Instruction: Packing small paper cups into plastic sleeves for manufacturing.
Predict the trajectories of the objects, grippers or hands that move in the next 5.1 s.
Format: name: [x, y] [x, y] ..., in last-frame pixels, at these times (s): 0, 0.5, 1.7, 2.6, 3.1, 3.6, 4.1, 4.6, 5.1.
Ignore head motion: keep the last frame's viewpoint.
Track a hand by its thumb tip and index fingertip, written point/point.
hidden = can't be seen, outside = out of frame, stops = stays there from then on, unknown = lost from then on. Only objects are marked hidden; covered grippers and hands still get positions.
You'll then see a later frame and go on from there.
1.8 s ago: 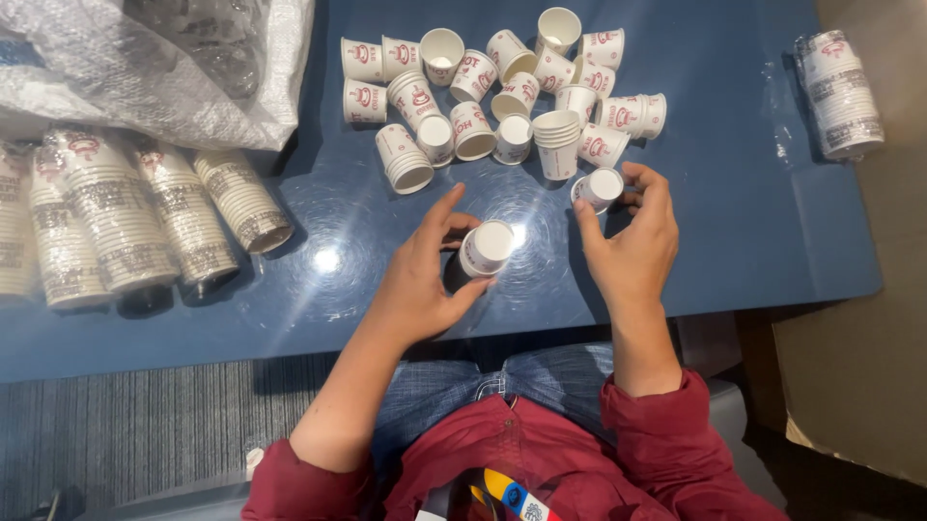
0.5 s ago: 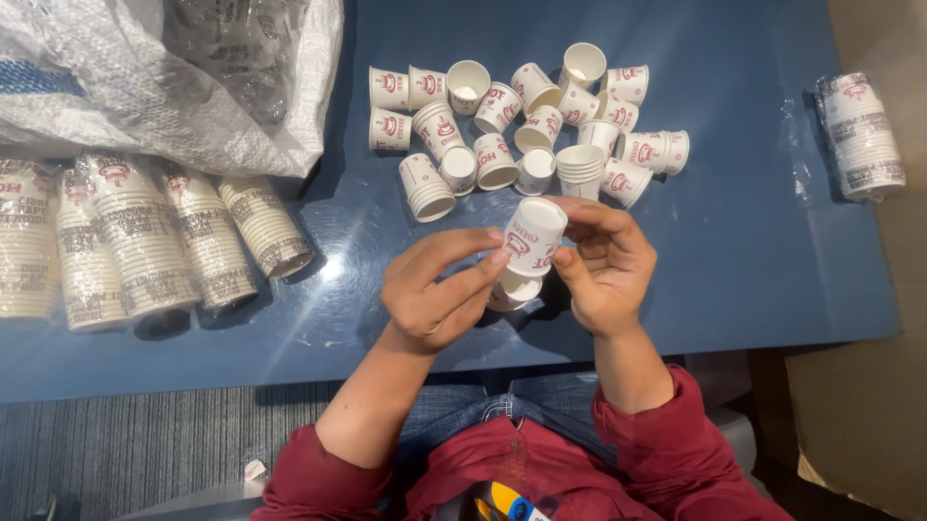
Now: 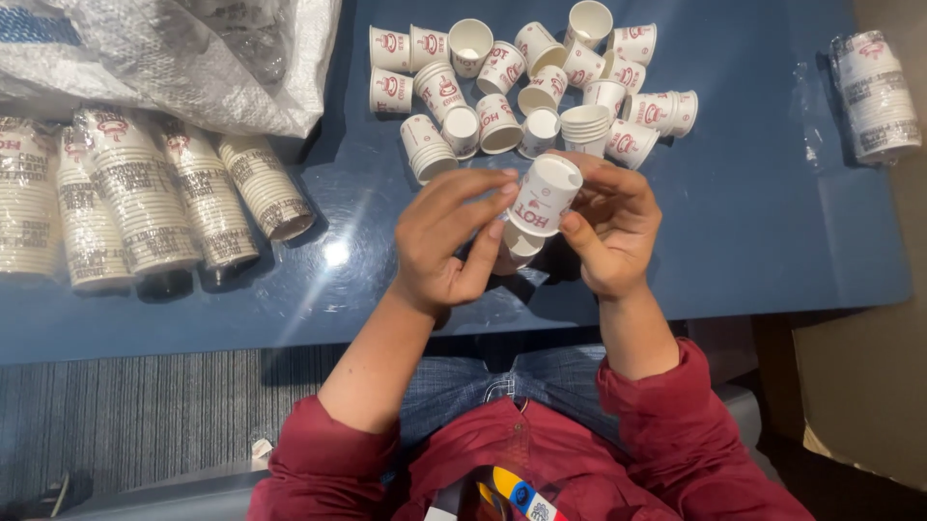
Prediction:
white paper cup with red print: [545, 195] [537, 205] [536, 237] [531, 236] [523, 250] [516, 252] [513, 249] [524, 245] [523, 243]
left hand: [500, 213]/[508, 190] [515, 222]/[512, 189] [521, 251]/[522, 218] [517, 252]/[516, 223] [501, 261]/[504, 240] [516, 294]/[513, 206] [520, 291]/[490, 185] [506, 266]/[495, 193] [509, 280]/[503, 223]
right hand: [565, 222]/[587, 175] [547, 234]/[575, 178] [546, 251]/[566, 217] [546, 248]/[556, 219] [536, 261]/[542, 244] [549, 272]/[588, 195] [510, 290]/[516, 216] [516, 273]/[507, 211] [516, 279]/[510, 221]

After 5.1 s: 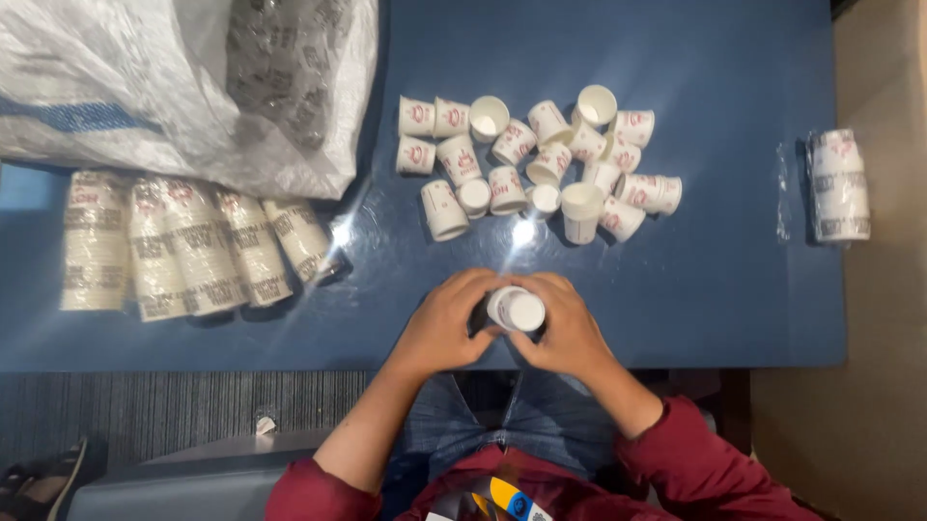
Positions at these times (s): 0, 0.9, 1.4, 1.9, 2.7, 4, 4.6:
upside-down stack of paper cups: [505, 307] [506, 378] [506, 392] stops
white paper cup with red print: [520, 310] [515, 341] [515, 353] [515, 353] [515, 353] hidden hidden
white paper cup with red print: [620, 219] [620, 219] [606, 222] [632, 227] [580, 257] [561, 304] [524, 304]
left hand: [505, 335]/[505, 286] [509, 360]/[498, 296] [473, 225]/[437, 195] [431, 223]/[410, 216] [495, 324]/[486, 283] [534, 358]/[538, 332] [523, 353]/[508, 293]
right hand: [511, 331]/[511, 281] [506, 350]/[511, 292] [596, 267]/[611, 258] [633, 253]/[658, 252] [598, 312]/[619, 289] [549, 349]/[566, 309] [543, 346]/[554, 325]

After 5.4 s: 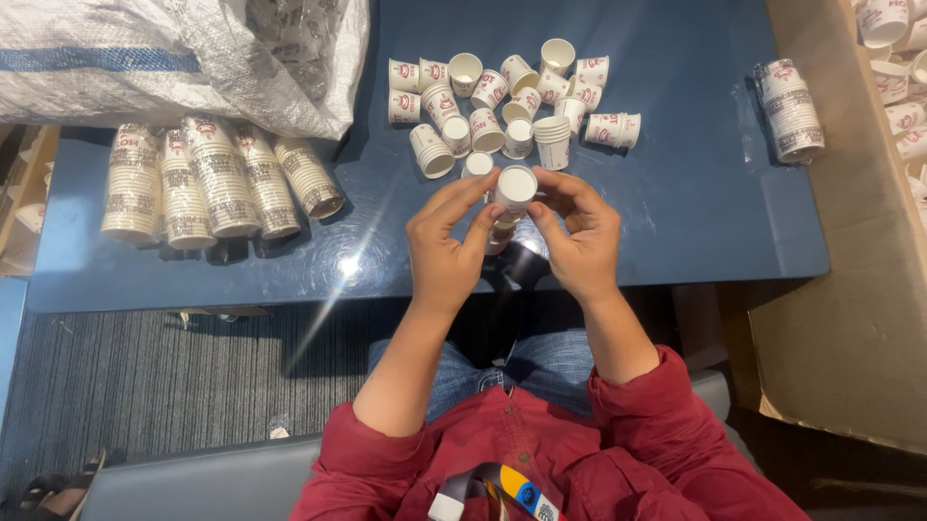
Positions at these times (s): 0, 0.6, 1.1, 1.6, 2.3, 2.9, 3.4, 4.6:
white paper cup with red print: [514, 191] [507, 203] [502, 216] [500, 218] [495, 223] [498, 225] [498, 225] hidden
white paper cup with red print: [478, 166] [478, 166] [478, 166] [478, 166] [478, 166] [490, 175] [505, 163] [507, 219]
left hand: [502, 205]/[496, 171] [496, 215]/[489, 186] [490, 227]/[484, 201] [489, 227]/[483, 201] [479, 241]/[478, 211] [471, 206]/[474, 171] [431, 213]/[486, 155] [489, 236]/[495, 206]
right hand: [528, 207]/[537, 172] [519, 222]/[529, 187] [515, 232]/[524, 197] [512, 236]/[521, 202] [511, 244]/[518, 206] [500, 198]/[506, 159] [523, 171]/[527, 146] [521, 236]/[526, 204]

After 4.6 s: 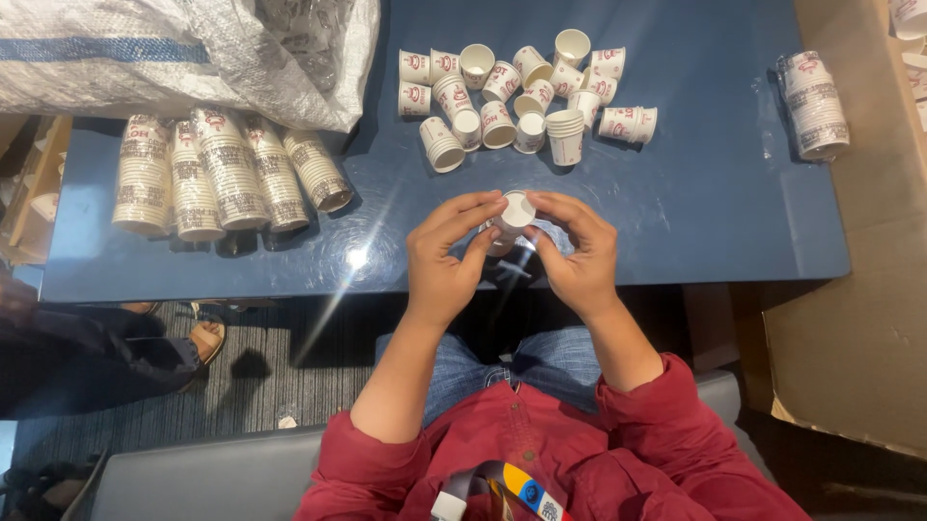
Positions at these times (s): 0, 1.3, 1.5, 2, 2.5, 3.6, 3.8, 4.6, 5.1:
white paper cup with red print: hidden hidden hidden [490, 120] [496, 172] [551, 149] [547, 149] [530, 180] [519, 180]
left hand: [496, 230]/[503, 200] [489, 252]/[487, 208] [472, 238]/[444, 181] [467, 200]/[437, 156] [481, 187]/[466, 151] [478, 180]/[479, 157] [476, 181]/[475, 174] [513, 212]/[504, 173] [504, 208]/[492, 170]
right hand: [528, 231]/[534, 198] [504, 258]/[536, 179] [526, 248]/[539, 175] [504, 163]/[495, 131] [514, 171]/[524, 158] [556, 153]/[574, 158] [553, 154]/[571, 159] [545, 192]/[562, 197] [538, 207]/[549, 186]

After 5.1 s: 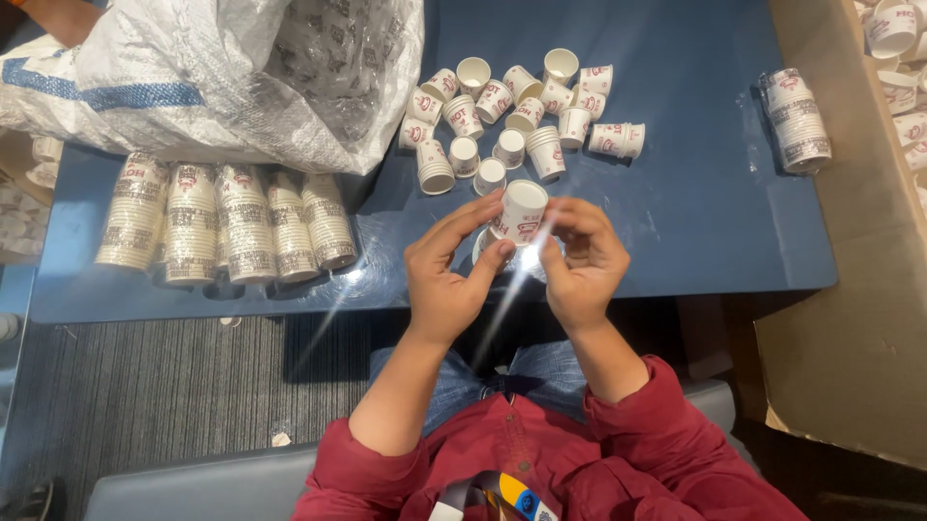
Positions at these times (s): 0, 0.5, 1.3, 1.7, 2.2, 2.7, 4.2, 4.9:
white paper cup with red print: [521, 211] [510, 228] [501, 239] [501, 237] [497, 232] [552, 197] stops
plastic-sleeved stack of cups: [246, 223] [246, 223] [246, 223] [246, 223] [246, 223] [291, 297] [360, 298] [322, 260]
left hand: [507, 241]/[494, 202] [491, 247]/[494, 213] [482, 254]/[484, 224] [483, 253]/[486, 222] [482, 246]/[485, 219] [222, 342]/[181, 360] [271, 286]/[272, 283] [295, 237]/[200, 250]
right hand: [540, 235]/[552, 216] [521, 246]/[532, 214] [512, 253]/[518, 225] [514, 253]/[519, 224] [507, 251]/[512, 223] [494, 265]/[538, 204] [372, 335]/[365, 332] [349, 286]/[334, 311]

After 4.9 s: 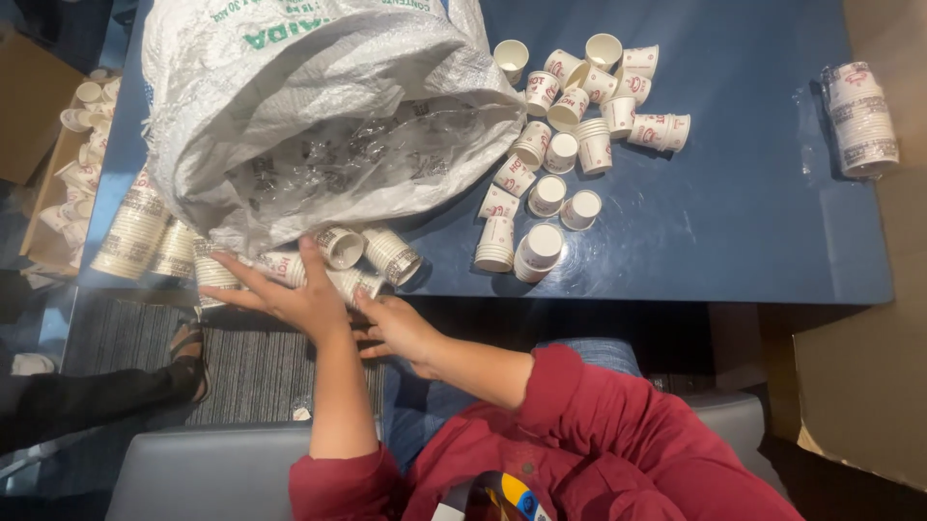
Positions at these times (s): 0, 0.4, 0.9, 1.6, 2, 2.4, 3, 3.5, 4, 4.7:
short stack of paper cups: [495, 245] [495, 245] [495, 245] [495, 245] [495, 245] [495, 245] [495, 245] [495, 245] [498, 226] [489, 221]
plastic-sleeved stack of cups: [322, 278] [316, 249] [298, 232] [298, 232] [298, 232] [288, 216] [302, 201] stops
plastic-sleeved stack of cups: [133, 227] [133, 227] [133, 227] [129, 189] [131, 193] [135, 193] [149, 181] stops
left hand: [306, 239]/[213, 251] [274, 214]/[209, 225] [251, 235]/[208, 229] [134, 199]/[104, 184] [135, 190]/[111, 172] [140, 189]/[116, 169] [107, 192]/[82, 168] [388, 291]/[370, 280] [510, 257]/[513, 233] [501, 246]/[492, 225]
right hand: [359, 290]/[346, 311] [351, 286]/[349, 302] [326, 280]/[339, 273] [327, 326]/[322, 272] [337, 342]/[327, 281] [301, 291]/[309, 233] [312, 321]/[304, 273] [576, 300]/[610, 276] [534, 272]/[553, 230] [533, 268]/[555, 228]

